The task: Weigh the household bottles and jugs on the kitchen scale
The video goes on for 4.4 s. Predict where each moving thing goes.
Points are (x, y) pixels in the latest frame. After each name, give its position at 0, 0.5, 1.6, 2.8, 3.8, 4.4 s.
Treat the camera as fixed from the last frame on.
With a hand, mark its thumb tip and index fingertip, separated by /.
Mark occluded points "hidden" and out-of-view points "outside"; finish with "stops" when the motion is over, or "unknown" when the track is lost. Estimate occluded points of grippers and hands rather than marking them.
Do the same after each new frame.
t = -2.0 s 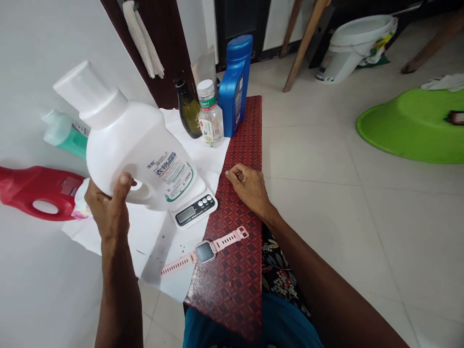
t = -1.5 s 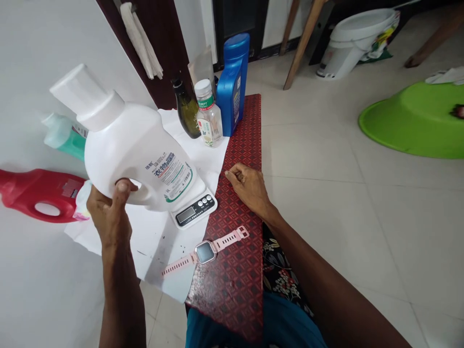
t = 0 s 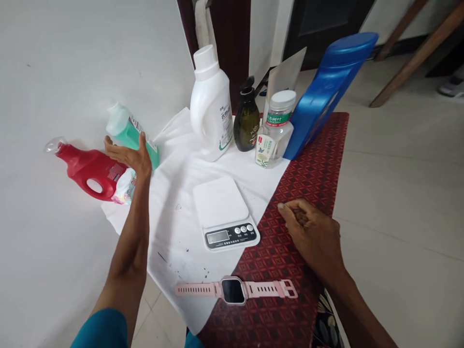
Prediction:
translucent jug of green liquid: (133, 134) hidden (117, 175) (201, 177) (184, 171) (183, 162)

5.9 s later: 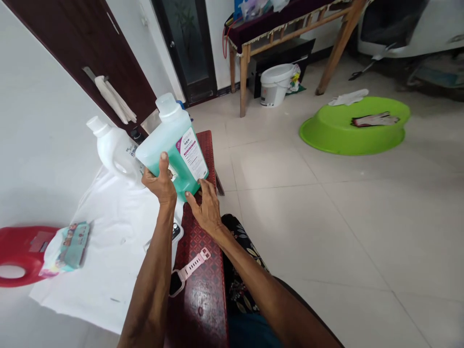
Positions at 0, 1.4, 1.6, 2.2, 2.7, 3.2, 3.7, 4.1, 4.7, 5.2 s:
pack of wet wipes: (67, 247) (74, 247) (75, 253) (135, 225) (145, 221) (145, 221) (136, 220) (114, 190) (124, 190) (124, 190)
left hand: (160, 152)/(163, 169) (83, 253)/(53, 265) (84, 258)/(62, 270) (131, 239)/(114, 233) (97, 244)/(108, 234) (105, 245)/(108, 242) (132, 226)/(118, 228) (114, 191)/(102, 197) (61, 231)/(12, 246) (12, 261)/(18, 275)
right hand: (186, 192)/(194, 177) (182, 208)/(194, 181) (183, 207)/(193, 180) (182, 206)/(192, 179) (184, 206)/(193, 180) (185, 205)/(193, 179) (185, 205)/(194, 180) (184, 205)/(193, 180) (181, 209)/(194, 182) (181, 209)/(195, 182)

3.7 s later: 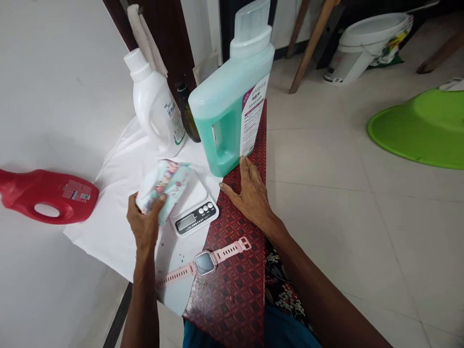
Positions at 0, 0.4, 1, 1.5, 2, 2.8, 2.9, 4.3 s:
pack of wet wipes: (164, 189) (140, 151) (150, 153) stops
red detergent jug: (51, 196) (51, 196) (51, 196) (51, 198) (62, 232) (138, 165) (143, 165) (90, 175)
left hand: (162, 194)/(146, 192) (140, 153)/(127, 157) (88, 183)/(43, 189) (45, 201)/(51, 215) (57, 245)/(54, 269) (130, 181)/(125, 207) (135, 177)/(130, 200) (99, 181)/(93, 198)

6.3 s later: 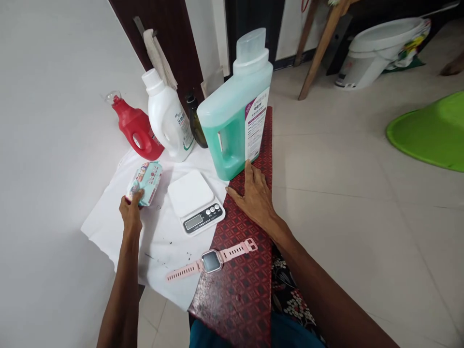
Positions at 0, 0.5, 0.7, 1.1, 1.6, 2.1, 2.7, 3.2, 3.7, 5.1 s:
pack of wet wipes: (144, 183) (184, 192) (186, 191) (186, 191) (186, 191) (186, 191) (113, 198) (99, 199) stops
red detergent jug: (138, 130) (138, 130) (138, 130) (138, 130) (138, 130) (138, 130) (138, 130) (138, 130) (138, 129) (125, 186)
left hand: (142, 190)/(135, 196) (181, 204)/(166, 191) (180, 212)/(160, 186) (154, 202)/(151, 202) (155, 202)/(152, 202) (185, 203)/(154, 179) (117, 202)/(100, 205) (111, 195)/(79, 200) (136, 131)/(139, 140) (102, 202)/(110, 227)

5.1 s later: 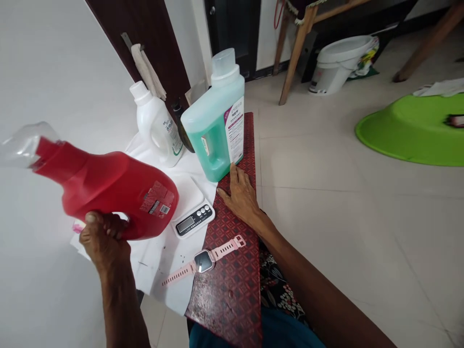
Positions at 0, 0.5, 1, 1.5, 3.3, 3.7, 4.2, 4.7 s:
white detergent jug: (158, 127) (158, 127) (158, 127) (158, 127) (158, 124) (137, 150) (84, 218) hidden
red detergent jug: (116, 191) (151, 169) (147, 174) (147, 174) (85, 172) stops
left hand: (93, 208)/(102, 233) (135, 181)/(134, 204) (138, 191)/(142, 197) (125, 194)/(133, 198) (149, 124)/(151, 136) (124, 149)/(126, 165) (72, 228)/(73, 251) unknown

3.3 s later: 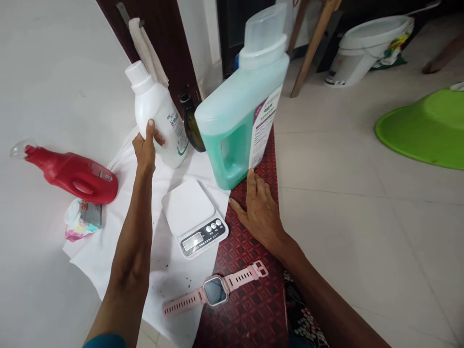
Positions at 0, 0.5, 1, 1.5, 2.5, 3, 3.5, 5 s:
white detergent jug: (160, 117) (133, 152) (56, 252) hidden (145, 203) (145, 197) (139, 200) (43, 235)
left hand: (148, 117)/(151, 132) (116, 150)/(120, 168) (47, 258)/(52, 285) unknown

